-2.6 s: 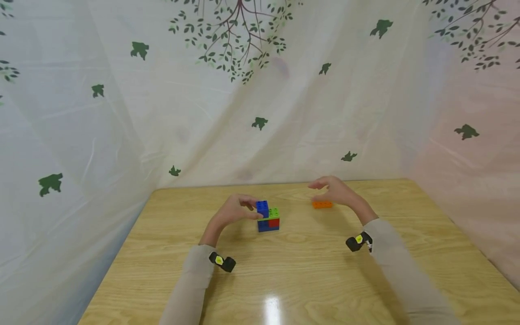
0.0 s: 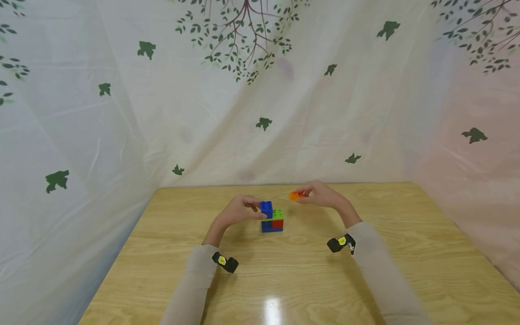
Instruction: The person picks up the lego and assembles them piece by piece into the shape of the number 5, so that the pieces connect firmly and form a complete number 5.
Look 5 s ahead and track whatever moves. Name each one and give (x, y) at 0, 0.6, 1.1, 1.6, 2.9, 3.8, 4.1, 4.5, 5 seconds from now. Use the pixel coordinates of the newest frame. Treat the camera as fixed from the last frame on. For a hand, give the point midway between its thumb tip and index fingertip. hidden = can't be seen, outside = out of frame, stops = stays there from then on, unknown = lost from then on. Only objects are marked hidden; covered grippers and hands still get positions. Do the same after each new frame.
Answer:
flat orange lego piece: (298, 195) (282, 195) (276, 198) (273, 200) stops
right hand: (295, 198) (277, 197) (271, 201) (268, 202) stops

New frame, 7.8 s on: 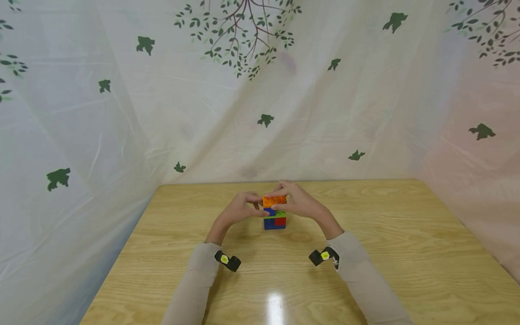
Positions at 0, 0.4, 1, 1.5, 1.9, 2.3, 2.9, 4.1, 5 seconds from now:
right hand: (269, 203) (269, 203) (270, 202) (270, 203) (270, 203) (270, 203) (269, 203) (271, 202) (286, 213)

